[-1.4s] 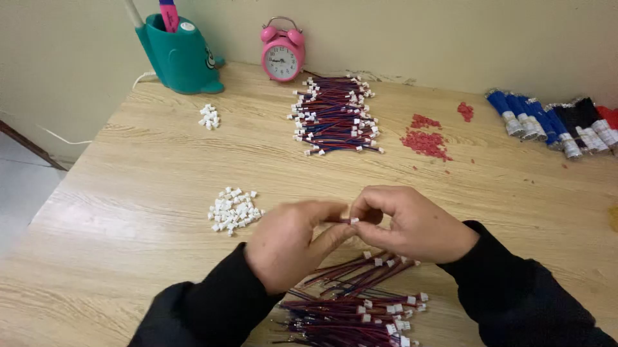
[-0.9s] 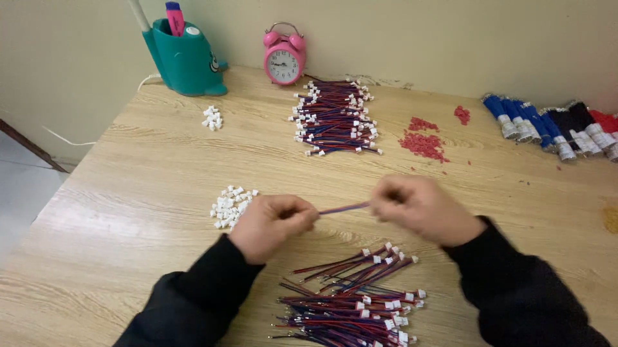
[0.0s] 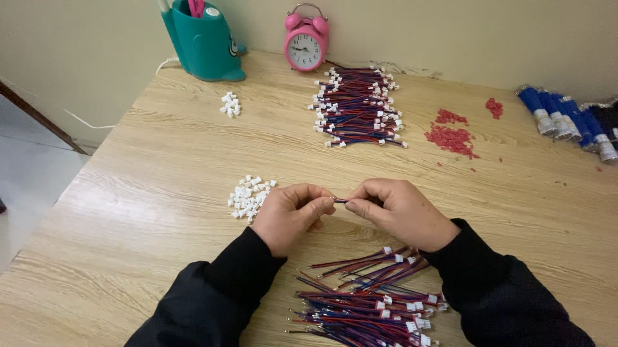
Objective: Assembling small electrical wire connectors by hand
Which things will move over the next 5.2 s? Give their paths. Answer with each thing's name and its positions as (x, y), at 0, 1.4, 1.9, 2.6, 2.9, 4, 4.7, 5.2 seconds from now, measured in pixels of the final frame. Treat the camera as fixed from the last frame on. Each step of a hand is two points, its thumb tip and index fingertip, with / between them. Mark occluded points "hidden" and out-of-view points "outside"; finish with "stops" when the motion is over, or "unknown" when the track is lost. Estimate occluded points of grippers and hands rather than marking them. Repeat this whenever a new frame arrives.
left hand: (331, 201)/(332, 199) (278, 184)/(272, 176) (310, 188)/(314, 179) (331, 198)/(339, 198) (337, 202)/(337, 199) (329, 193)/(340, 194) (333, 199)/(336, 198) (335, 198)/(336, 196)

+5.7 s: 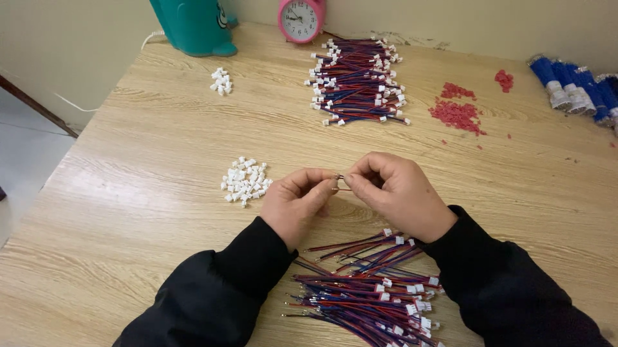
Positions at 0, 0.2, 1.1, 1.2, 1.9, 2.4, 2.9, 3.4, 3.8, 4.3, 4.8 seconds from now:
right hand: (349, 178)/(348, 180) (350, 181)/(351, 184) (352, 183)/(354, 184) (351, 184)/(354, 187) (350, 188)/(356, 190) (350, 185)/(356, 190) (350, 183)/(356, 189) (348, 189)/(356, 193) (346, 185)/(353, 191) (347, 183)/(350, 188) (347, 183)/(348, 186)

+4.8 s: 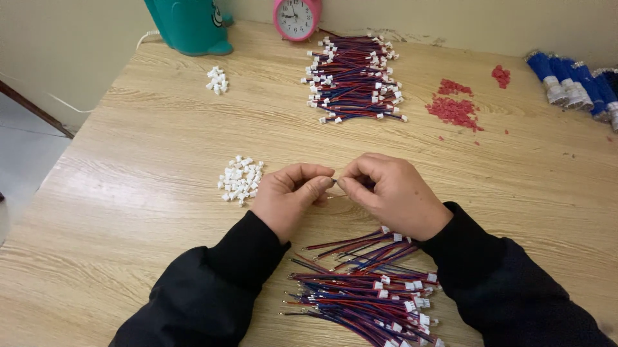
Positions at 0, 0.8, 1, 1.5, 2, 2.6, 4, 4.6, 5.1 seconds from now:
red and blue wire pair with white plug: (337, 181) (333, 175) (332, 175) (337, 173) (338, 174) (335, 177) (336, 176) (335, 180) (345, 118)
small white connector housing: hidden (323, 175) (322, 175) (325, 176) (326, 176) (327, 179) (327, 179) (332, 179) (332, 145)
left hand: (330, 178)/(331, 170) (320, 171)/(324, 166) (319, 170)/(323, 166) (322, 173)/(326, 168) (322, 173)/(327, 169) (321, 175)/(326, 171) (322, 174)/(327, 170) (328, 177)/(332, 172) (321, 155)/(319, 130)
right hand: (344, 181)/(345, 184) (339, 178)/(333, 179) (336, 182)/(332, 182) (344, 178)/(346, 178) (345, 176)/(347, 180) (343, 177)/(347, 179) (342, 178)/(349, 182) (337, 179)/(345, 182) (371, 223)/(375, 216)

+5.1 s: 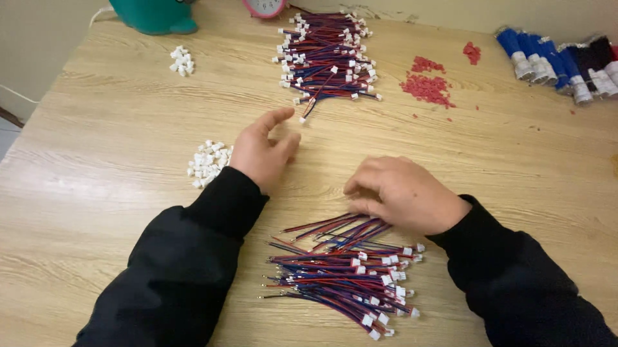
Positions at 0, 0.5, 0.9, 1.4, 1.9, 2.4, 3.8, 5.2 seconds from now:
red and blue wire pair with white plug: (322, 223) (343, 199) (338, 198) (327, 180) (313, 159) (334, 177) (321, 164) (320, 177)
left hand: (295, 138)/(292, 113) (339, 196)/(346, 177) (344, 207)/(347, 183) (323, 188)/(323, 184) (310, 166)/(312, 164) (329, 179)/(336, 180) (312, 164)/(314, 164) (270, 187)/(268, 182)
right hand: (347, 204)/(351, 197) (351, 210)/(360, 198) (354, 205)/(358, 198) (344, 123)/(336, 114) (335, 124)/(324, 141) (339, 170)/(331, 155) (333, 162)/(332, 170) (325, 170)/(322, 175)

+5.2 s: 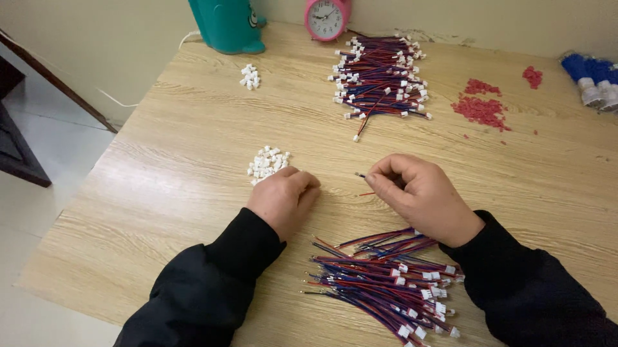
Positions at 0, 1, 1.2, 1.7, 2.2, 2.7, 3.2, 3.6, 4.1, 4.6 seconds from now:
left hand: (317, 190)/(315, 185) (354, 177)/(357, 170) (352, 177)/(358, 170) (356, 179)/(359, 172) (359, 182)/(361, 174) (358, 183)/(361, 175) (355, 177)/(358, 170) (360, 177)/(362, 173) (360, 176)/(362, 174) (361, 178)/(364, 178)
right hand: (372, 177)/(369, 182) (376, 179)/(376, 182) (374, 184)/(374, 187) (374, 183)/(377, 186) (375, 184)/(380, 187) (373, 183)/(377, 187) stops

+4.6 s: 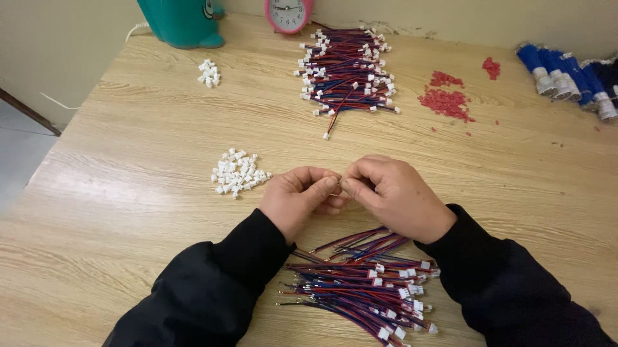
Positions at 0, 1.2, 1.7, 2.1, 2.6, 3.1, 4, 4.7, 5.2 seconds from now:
red and blue wire pair with white plug: (341, 186) (341, 184) (341, 186) (342, 179) (336, 175) stops
small white connector housing: hidden (334, 181) (329, 177) stops
left hand: (334, 180)/(338, 179) (328, 177)/(333, 175) (335, 181)/(339, 180) (322, 167)/(328, 167) (320, 166)/(325, 166) (319, 168)/(318, 156) (321, 170)/(321, 158) stops
right hand: (344, 181)/(346, 188) (345, 180)/(344, 184) (344, 180)/(344, 188) (334, 187)/(337, 177) (340, 184)/(343, 185) (341, 178)/(341, 178) (340, 175)/(346, 177) stops

